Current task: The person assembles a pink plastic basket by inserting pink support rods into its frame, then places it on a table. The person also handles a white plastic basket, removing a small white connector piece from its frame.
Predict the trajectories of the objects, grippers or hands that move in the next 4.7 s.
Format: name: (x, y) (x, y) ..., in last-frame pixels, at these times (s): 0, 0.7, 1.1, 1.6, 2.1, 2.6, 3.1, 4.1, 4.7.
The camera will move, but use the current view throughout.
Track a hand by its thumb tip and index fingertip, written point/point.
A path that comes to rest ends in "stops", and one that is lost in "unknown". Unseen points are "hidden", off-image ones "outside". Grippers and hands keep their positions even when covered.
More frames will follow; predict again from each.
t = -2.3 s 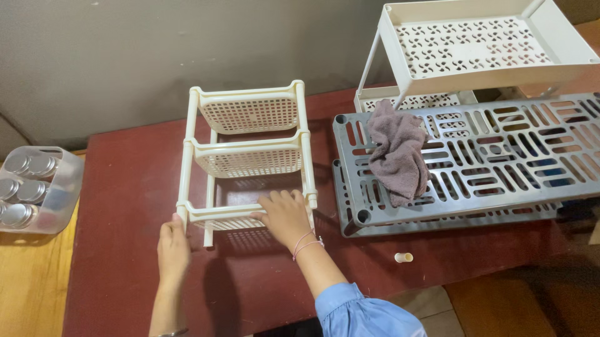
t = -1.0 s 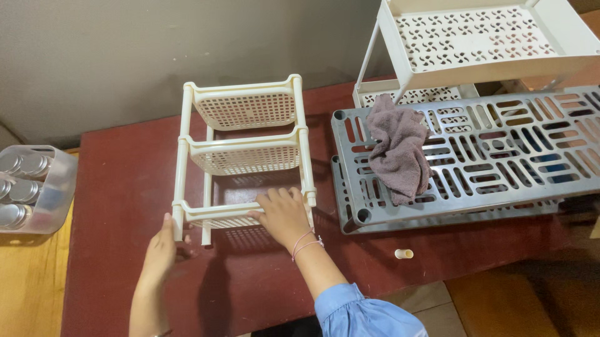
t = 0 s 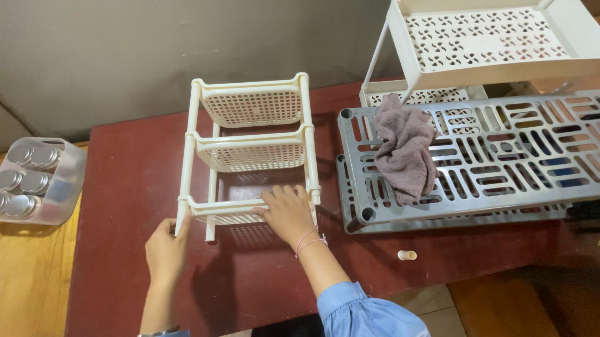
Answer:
short white plastic tube connector: (182, 218) (182, 221) (179, 221) (174, 235) (254, 196) (380, 268) hidden hidden hidden
left hand: (184, 216)/(184, 229) (177, 216)/(186, 224) (189, 221)/(177, 228) (174, 229)/(183, 236) (249, 206)/(246, 194) (371, 273)/(370, 262) (417, 270)/(428, 258) (418, 256)/(414, 246) (407, 255)/(420, 240)
right hand: (254, 210)/(265, 199) (253, 211)/(265, 200) (253, 210)/(265, 202) (252, 210)/(264, 200) (259, 216)/(272, 177) (393, 280)/(389, 267) (429, 262)/(427, 258) (430, 253)/(428, 252) (430, 257)/(434, 245)

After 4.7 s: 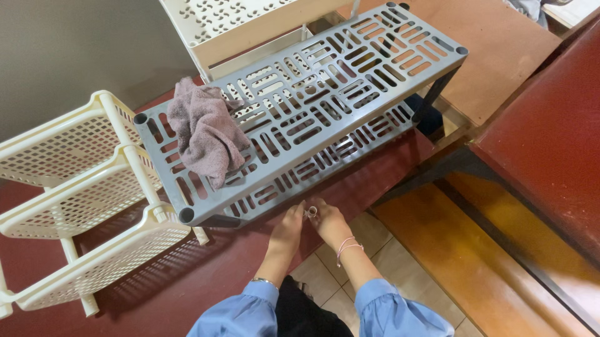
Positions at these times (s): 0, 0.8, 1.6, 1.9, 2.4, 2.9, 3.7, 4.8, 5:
cream three-tier plastic basket rack: (77, 198) (77, 198) (77, 198) (71, 210) (66, 201) (15, 237) (24, 222) (37, 216) (40, 216)
short white plastic tube connector: (201, 235) (201, 235) (201, 235) (198, 238) (194, 244) (126, 247) hidden (152, 239) (149, 236)
left hand: (298, 222)/(302, 203) (297, 221)/(304, 200) (155, 229)/(140, 229) (169, 200)/(161, 217) (54, 241)/(71, 245) outside (82, 224)/(84, 245) (74, 226)/(81, 250) (77, 227)/(84, 250)
right hand: (313, 214)/(313, 202) (312, 217)/(314, 207) (312, 249)/(332, 255) (272, 236)/(298, 204) (180, 246)/(196, 245) (87, 253)/(118, 256) (112, 236)/(139, 253) (154, 232)/(142, 262) (148, 223)/(142, 254)

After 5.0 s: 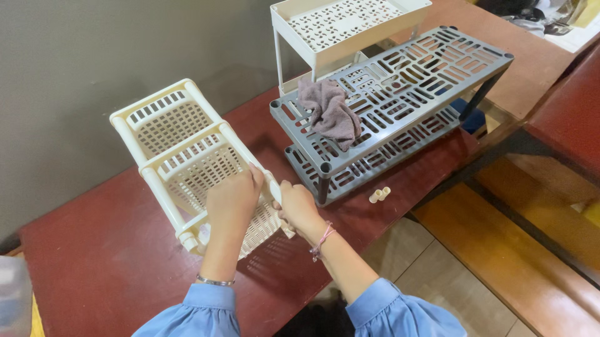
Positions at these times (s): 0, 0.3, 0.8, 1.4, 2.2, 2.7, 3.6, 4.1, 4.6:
short white plastic tube connector: (276, 192) (274, 186) (274, 185) (287, 197) (380, 189) (406, 184) (391, 192) stops
left hand: (255, 166)/(248, 190) (255, 166)/(248, 191) (255, 165)/(248, 188) (255, 166)/(248, 188) (307, 189)/(300, 178) (360, 201)/(365, 189) (378, 208)/(374, 201) (329, 216)/(323, 214) (260, 160)/(252, 182)
right hand: (283, 178)/(277, 202) (275, 185)/(286, 200) (272, 187)/(287, 203) (277, 193)/(284, 202) (377, 187)/(380, 181) (406, 184)/(411, 180) (411, 189)/(411, 172) (330, 226)/(328, 217) (295, 237)/(300, 236)

